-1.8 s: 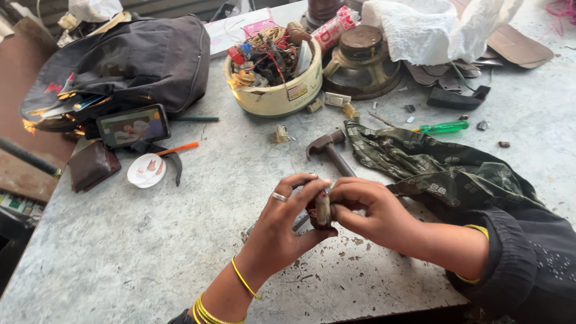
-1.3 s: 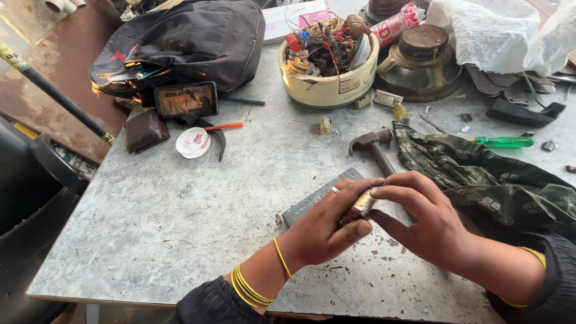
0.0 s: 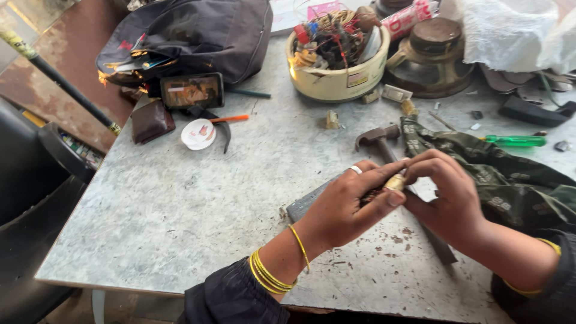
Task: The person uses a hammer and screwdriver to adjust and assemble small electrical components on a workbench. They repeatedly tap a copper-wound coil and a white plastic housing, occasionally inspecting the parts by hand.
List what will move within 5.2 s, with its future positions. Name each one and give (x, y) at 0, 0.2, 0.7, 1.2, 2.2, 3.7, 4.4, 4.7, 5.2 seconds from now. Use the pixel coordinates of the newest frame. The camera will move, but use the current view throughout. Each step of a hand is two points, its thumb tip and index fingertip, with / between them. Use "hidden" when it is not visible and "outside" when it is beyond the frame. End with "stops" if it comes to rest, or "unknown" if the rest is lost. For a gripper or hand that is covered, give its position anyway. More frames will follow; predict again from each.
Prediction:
copper wire coil: (382, 191) (379, 192) (378, 193) (381, 185) (372, 184) (361, 170) (330, 164) (326, 158) (320, 163)
green-handled screwdriver: (491, 139) (491, 139) (491, 139) (491, 139) (491, 139) (491, 139) (471, 139) (465, 101) (376, 185)
cream insulation sleeve: (394, 184) (392, 185) (392, 184) (387, 178) (381, 177) (363, 161) (337, 145) (334, 141) (324, 148)
left hand: (399, 199)/(403, 164) (398, 199)/(400, 163) (397, 199)/(403, 163) (385, 188)/(400, 158) (385, 188)/(390, 156) (352, 168)/(370, 141) (322, 141)/(326, 140) (316, 135)/(328, 137) (309, 133)/(323, 143)
right hand: (392, 192)/(408, 179) (393, 191)/(409, 180) (396, 192)/(408, 184) (393, 184)/(404, 166) (394, 185)/(398, 174) (393, 174)/(399, 152) (474, 147)/(465, 132) (457, 105)/(462, 98) (370, 197)/(362, 161)

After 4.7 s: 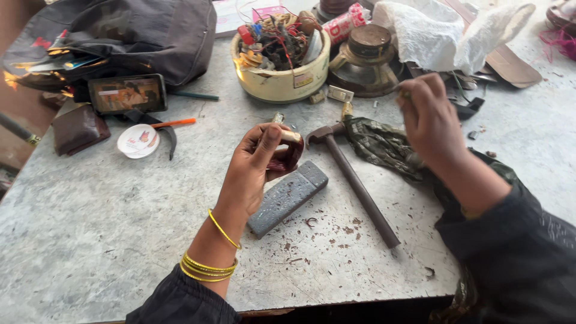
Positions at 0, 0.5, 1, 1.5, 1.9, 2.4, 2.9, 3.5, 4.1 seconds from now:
copper wire coil: (284, 155) (278, 160) (269, 172) (268, 172) (274, 174) (282, 175) (279, 174) (281, 175) (273, 168)
green-handled screwdriver: (405, 94) (334, 178) (318, 180) (318, 186) (322, 186) (327, 183) (319, 180) (333, 187) (335, 171)
cream insulation sleeve: (290, 137) (281, 144) (274, 164) (272, 166) (277, 168) (282, 166) (278, 163) (277, 161) (270, 154)
left hand: (271, 132)/(284, 133) (264, 130)/(279, 140) (248, 126)/(261, 151) (242, 128)/(254, 154) (247, 130)/(262, 157) (246, 139)/(270, 161) (247, 140)/(269, 161) (249, 140)/(269, 160) (240, 133)/(274, 150)
right hand: (399, 98)/(402, 92) (329, 189)/(318, 155) (328, 204)/(308, 170) (329, 208)/(306, 177) (330, 208)/(308, 179) (335, 204)/(312, 177) (329, 202)/(308, 172) (324, 196)/(303, 171) (336, 188)/(312, 168)

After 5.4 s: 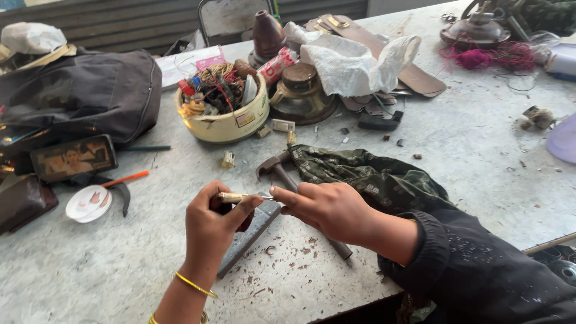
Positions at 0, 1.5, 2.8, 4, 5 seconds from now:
copper wire coil: (236, 210) (237, 205) (228, 219) (241, 212) (229, 208)
green-handled screwdriver: (286, 200) (292, 207) (284, 217) (285, 206) (284, 205)
cream insulation sleeve: (231, 196) (232, 192) (240, 214) (242, 200) (233, 200)
left hand: (259, 199)/(234, 207) (247, 200)/(234, 195) (192, 201)/(232, 207) (222, 180)/(234, 203) (190, 176)/(214, 168)
right hand: (288, 219)/(271, 188) (288, 222)/(278, 202) (291, 230)/(262, 218) (287, 219)/(266, 203) (287, 218)/(266, 201)

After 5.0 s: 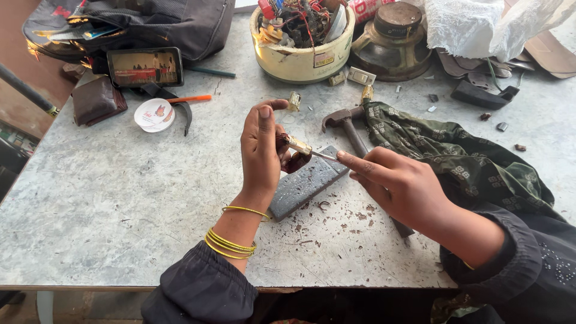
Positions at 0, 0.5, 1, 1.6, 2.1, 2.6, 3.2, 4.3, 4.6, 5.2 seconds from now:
copper wire coil: (294, 154) (298, 155) (301, 156) (299, 159) (310, 163) (324, 177) (305, 151) (333, 166) (335, 168) (337, 163)
green-handled screwdriver: (355, 165) (355, 165) (358, 164) (357, 166) (358, 167) (357, 178) (361, 149) (399, 138) stops
cream insulation sleeve: (300, 146) (303, 147) (307, 149) (305, 152) (310, 149) (330, 165) (306, 137) (347, 170) (350, 171) (354, 167)
left hand: (263, 108)/(286, 107) (265, 111)/(291, 113) (279, 116)/(301, 127) (283, 115)/(305, 137) (296, 126)/(314, 150) (326, 147)/(331, 166) (285, 114)/(303, 121) (334, 168)/(340, 154) (338, 171)/(339, 141) (338, 167)/(343, 141)
right hand: (353, 179)/(336, 155) (353, 179)/(336, 155) (358, 177)/(336, 155) (365, 177)/(336, 160) (354, 180)/(335, 156) (360, 190)/(330, 169) (369, 164)/(354, 143) (360, 172)/(347, 159) (358, 173)/(347, 153) (354, 177)/(351, 150)

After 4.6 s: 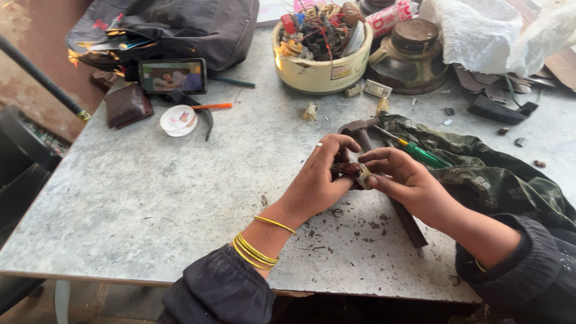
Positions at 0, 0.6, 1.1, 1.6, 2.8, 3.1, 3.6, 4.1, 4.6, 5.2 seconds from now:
copper wire coil: (349, 174) (351, 168) (347, 166) (351, 161) (347, 169) stops
left hand: (352, 176)/(353, 148) (351, 172)/(357, 148) (349, 162)/(358, 149) (344, 158)/(352, 143) (359, 179)/(359, 159) (359, 177)/(358, 162) (353, 179)/(357, 155) (354, 176)/(354, 159) (355, 173)/(355, 158) (357, 180)/(350, 162)
right hand: (372, 179)/(361, 159) (367, 183)/(365, 156) (365, 181)/(375, 157) (361, 194)/(362, 176) (368, 182)/(366, 144) (365, 187)/(359, 156) (362, 189)/(359, 150) (364, 188)/(359, 149) (367, 186)/(361, 145) (371, 184)/(360, 158)

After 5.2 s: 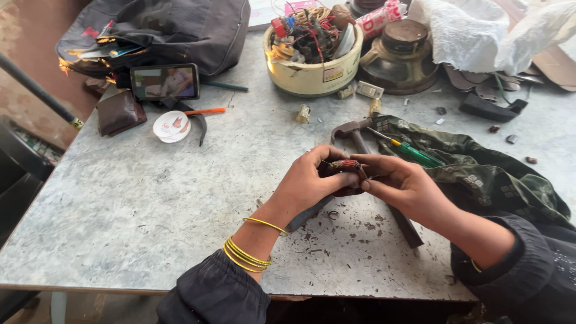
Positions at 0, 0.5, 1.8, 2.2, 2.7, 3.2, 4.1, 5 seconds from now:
copper wire coil: (347, 173) (351, 179) (353, 177) (348, 170) (353, 183) (353, 175) (333, 168) (357, 173)
cream insulation sleeve: (362, 174) (365, 186) (372, 182) (363, 167) (374, 174) (378, 164) (393, 150) (485, 109)
left hand: (352, 181)/(346, 164) (350, 181)/(353, 169) (351, 181)/(355, 163) (340, 168)/(346, 151) (346, 179)/(354, 169) (352, 179)/(347, 152) (315, 135)/(344, 143) (362, 190)/(368, 165)
right hand: (367, 185)/(355, 159) (372, 177)/(355, 165) (354, 201)/(364, 163) (374, 173)/(363, 155) (366, 179)/(365, 169) (372, 175)/(360, 158) (387, 149)/(371, 142) (371, 185)/(370, 165)

